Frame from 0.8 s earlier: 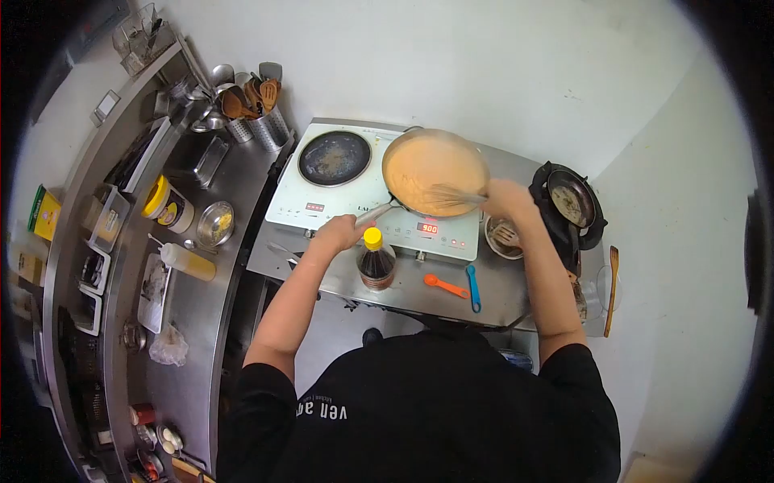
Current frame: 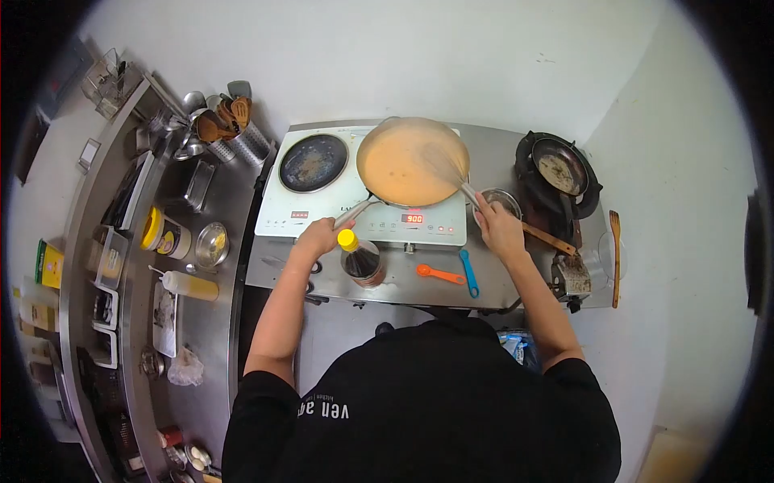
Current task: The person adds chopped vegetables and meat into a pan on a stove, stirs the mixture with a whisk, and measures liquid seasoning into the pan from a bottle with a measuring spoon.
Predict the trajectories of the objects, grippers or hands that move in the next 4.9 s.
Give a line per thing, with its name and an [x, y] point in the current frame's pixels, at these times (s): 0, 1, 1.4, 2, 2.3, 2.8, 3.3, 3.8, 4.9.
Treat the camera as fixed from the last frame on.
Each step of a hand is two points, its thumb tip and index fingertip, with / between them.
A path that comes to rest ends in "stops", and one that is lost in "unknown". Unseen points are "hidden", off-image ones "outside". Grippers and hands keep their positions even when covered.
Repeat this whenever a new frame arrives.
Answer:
metal wire whisk: [457, 181] [519, 224] [518, 227] [520, 221] [514, 217] stops
left hand: [355, 223]/[332, 231] [353, 229]/[335, 219] [349, 234]/[334, 222] [345, 238]/[330, 221] [332, 246]/[313, 223] [396, 323]/[392, 301] [174, 371]/[190, 356] [158, 398]/[164, 390] [115, 359]/[115, 356]
right hand: [478, 215]/[478, 195] [549, 256]/[551, 238] [549, 256]/[544, 239] [551, 240]/[543, 217] [545, 243]/[536, 219] [364, 257]/[297, 280] [201, 365]/[194, 350] [154, 387]/[149, 382] [104, 358]/[102, 357]

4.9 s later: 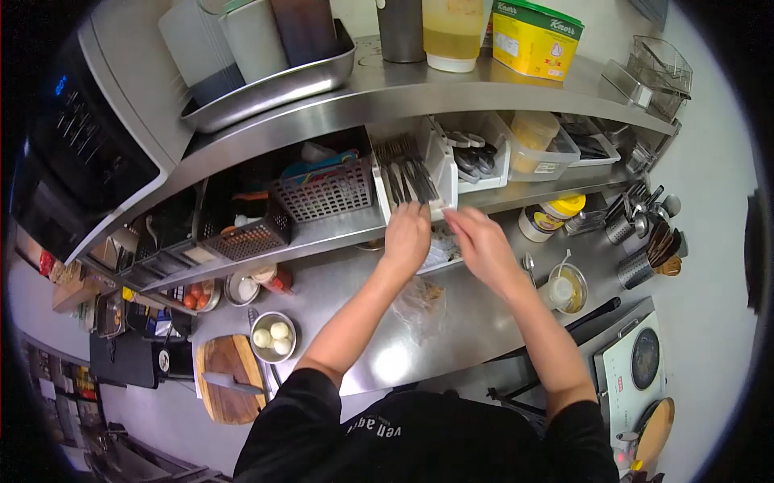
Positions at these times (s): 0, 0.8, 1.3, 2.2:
white plastic cutlery bin with forks: [411, 174] [402, 180] [438, 179] hidden
left hand: [424, 221]/[424, 215] [424, 232]/[428, 217] [483, 232]/[477, 201] outside
right hand: [455, 227]/[448, 214] [404, 189]/[402, 185] [474, 284]/[485, 264] outside

